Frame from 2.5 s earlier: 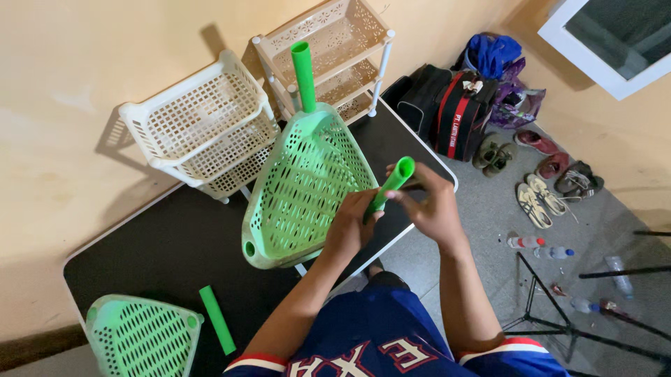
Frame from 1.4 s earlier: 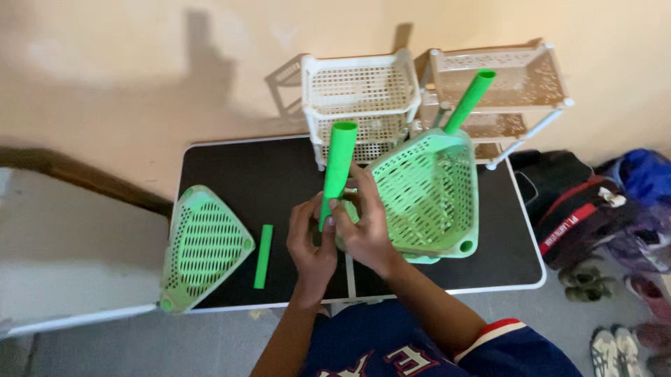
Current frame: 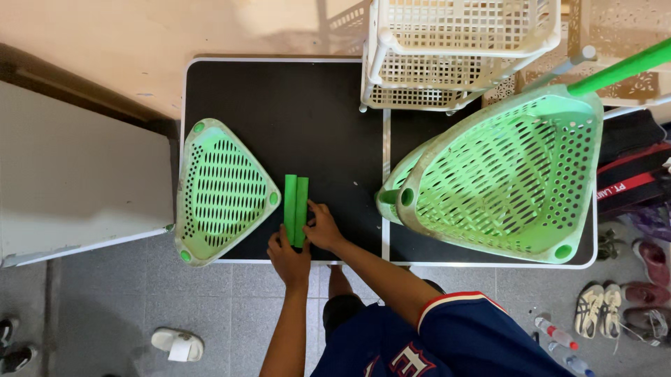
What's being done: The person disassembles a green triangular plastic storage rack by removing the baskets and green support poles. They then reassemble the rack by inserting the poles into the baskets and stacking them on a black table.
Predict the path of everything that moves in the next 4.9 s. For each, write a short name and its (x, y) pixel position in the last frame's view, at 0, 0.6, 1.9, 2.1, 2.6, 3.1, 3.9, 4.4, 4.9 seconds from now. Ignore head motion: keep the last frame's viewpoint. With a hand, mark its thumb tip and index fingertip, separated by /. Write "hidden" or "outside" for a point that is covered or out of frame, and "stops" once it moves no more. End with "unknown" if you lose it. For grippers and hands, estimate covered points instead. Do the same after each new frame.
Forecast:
green plastic support pole: (624, 68) (624, 68) (624, 68) (649, 55) (669, 173) (668, 179) (601, 323) (456, 270) (434, 158)
green triangular basket: (508, 176) (508, 176) (491, 171) (493, 168) (477, 193) (474, 191) (494, 198) (493, 184) (522, 156)
green triangular rack base with poles: (396, 188) (396, 188) (437, 225) (442, 220) hidden hidden hidden hidden (469, 207)
left hand: (309, 242)/(284, 227) (308, 242)/(279, 229) (440, 208)/(411, 164) (433, 207)/(412, 164) (419, 147)/(426, 119) (450, 239)/(407, 212) (446, 198)/(450, 170) (460, 134)/(457, 109) (431, 177)/(439, 148)
right hand: (305, 228)/(308, 199) (304, 233)/(311, 200) (600, 148)/(638, 127) (601, 157)/(627, 133) (588, 250)/(620, 215) (650, 166)/(638, 147) (583, 287)/(581, 234) (502, 261)/(497, 242) (467, 209)/(443, 210)

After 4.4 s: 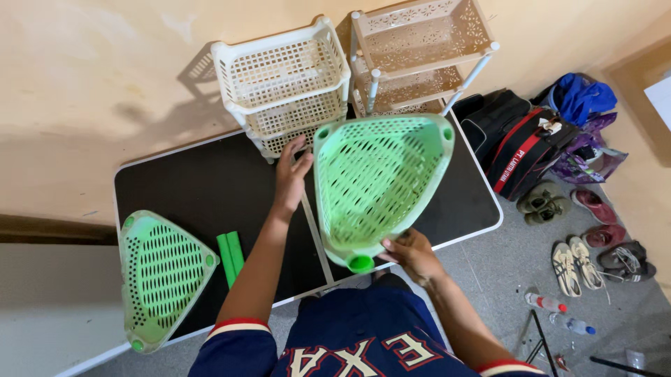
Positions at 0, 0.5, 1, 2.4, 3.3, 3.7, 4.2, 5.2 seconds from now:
green plastic support pole: (361, 263) (296, 181) (294, 186) (290, 187) (238, 162) (216, 228) (254, 266) (247, 277)
green triangular basket: (377, 184) (381, 155) (388, 154) (385, 153) (375, 173) stops
green triangular rack base with poles: hidden (385, 210) (359, 212) stops
left hand: (310, 156)/(303, 139) (291, 194)/(288, 171) (314, 205)/(299, 175) (309, 205)/(297, 183) (253, 209)/(225, 195) (237, 260)/(212, 252) (262, 289)/(249, 282) (241, 297)/(231, 285)
right hand: (385, 240)/(386, 227) (337, 208)/(327, 217) (295, 208)/(305, 179) (285, 200)/(288, 190) (239, 179)/(241, 142) (224, 232)/(221, 209) (260, 269)/(262, 252) (251, 281)/(254, 257)

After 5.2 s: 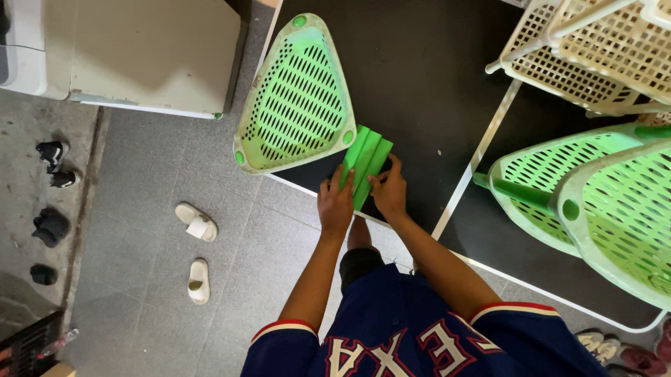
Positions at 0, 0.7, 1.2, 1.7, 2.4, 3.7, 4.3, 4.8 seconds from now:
green triangular basket: (629, 218) (629, 218) (629, 218) outside outside outside outside (662, 184)
green triangular rack base with poles: (537, 188) (537, 188) (537, 188) (537, 188) (501, 228) (497, 202) (491, 209) (488, 240)
left hand: (352, 189)/(352, 170) (369, 182)/(368, 167) (537, 207)/(544, 179) (545, 213)/(555, 192) outside outside (576, 153)/(595, 86) (547, 125)/(562, 93)
right hand: (369, 177)/(389, 154) (395, 185)/(402, 173) (542, 274)/(552, 268) (583, 268)/(634, 252) outside outside outside outside

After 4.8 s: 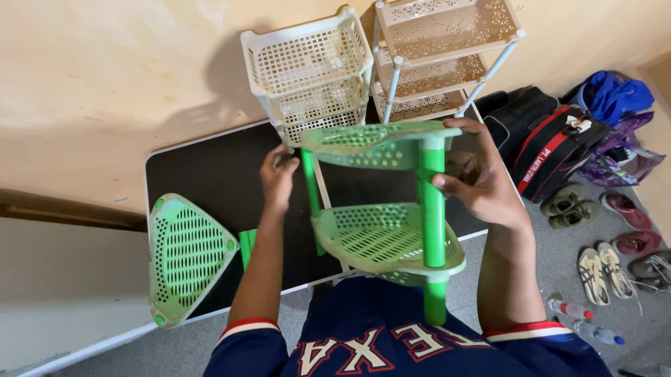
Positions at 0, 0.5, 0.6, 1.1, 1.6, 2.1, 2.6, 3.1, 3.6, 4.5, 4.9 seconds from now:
green triangular basket: (377, 145) (421, 133) (418, 136) (406, 145) (416, 144) (410, 148) (409, 143) (383, 135) (373, 135) (388, 146) (377, 140)
green triangular rack base with poles: (385, 241) (406, 223) (401, 228) (386, 227) (388, 228) (384, 233) (383, 229) (365, 217) (365, 223) (377, 226) (374, 225)
left hand: (297, 160)/(289, 145) (404, 197)/(393, 152) (412, 195)/(398, 146) (408, 193)/(396, 156) (402, 205)/(398, 155) (389, 203)/(381, 155) (373, 204)/(361, 156) (314, 173)/(295, 136) (295, 147)/(284, 120) (382, 178)/(368, 158) (379, 177)/(364, 155)
right hand: (436, 180)/(452, 125) (409, 174)/(430, 134) (411, 176)/(427, 141) (430, 172)/(435, 147) (437, 175)/(421, 152) (428, 170)/(432, 143) (492, 139)/(469, 135) (479, 153)/(464, 134) (407, 171)/(407, 138) (396, 173)/(393, 146) (397, 165)/(387, 146)

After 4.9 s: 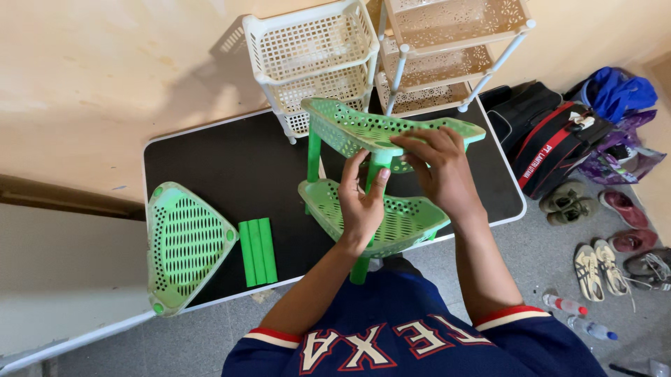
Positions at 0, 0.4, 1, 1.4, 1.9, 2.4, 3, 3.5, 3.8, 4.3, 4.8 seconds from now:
green triangular basket: (386, 132) (388, 127) (366, 138) (363, 164) (365, 175) (366, 175) (365, 174) (365, 172) (366, 160) (370, 114) (308, 81)
green triangular rack base with poles: (383, 220) (381, 211) (340, 192) (317, 203) hidden hidden hidden hidden hidden (357, 195) (357, 195)
left hand: (386, 170)/(372, 147) (384, 174)/(366, 148) (372, 205)/(357, 189) (364, 232)/(352, 220) (295, 214)/(298, 209) (300, 168)/(271, 138) (309, 181)/(277, 139) (296, 180)/(274, 138) (287, 167)/(248, 113) (256, 135)/(247, 116) (223, 147)/(211, 137)
right hand: (406, 158)/(396, 138) (402, 151)/(391, 131) (388, 194)/(371, 176) (391, 226)/(374, 209) (411, 228)/(405, 195) (431, 164)/(443, 138) (438, 158)/(439, 135) (437, 154)/(442, 134) (447, 136)/(448, 113) (488, 85)/(497, 57) (412, 118)/(401, 106)

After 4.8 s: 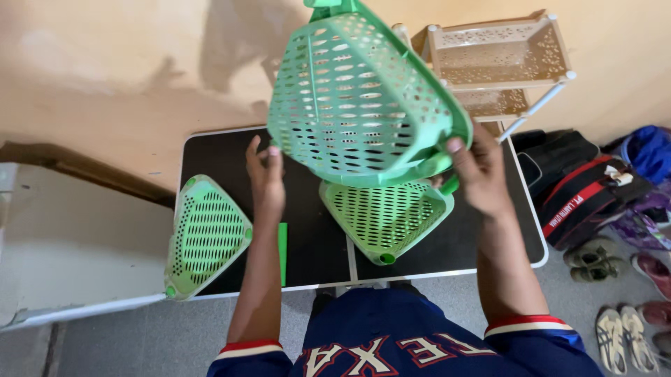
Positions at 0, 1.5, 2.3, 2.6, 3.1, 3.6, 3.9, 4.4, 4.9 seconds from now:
green triangular basket: (362, 99) (154, 186) (188, 239) (145, 246) (174, 235) (199, 242) stops
left hand: (272, 148)/(260, 138) (84, 272)/(94, 235) (151, 255)/(123, 245) (136, 294)/(96, 318) (170, 296)/(160, 307) (187, 305)/(184, 309) (188, 304)/(179, 309) (196, 302)/(187, 303) (191, 308)/(185, 309)
right hand: (451, 146)/(441, 133) (223, 96)/(216, 88) (111, 249)/(75, 259) unknown

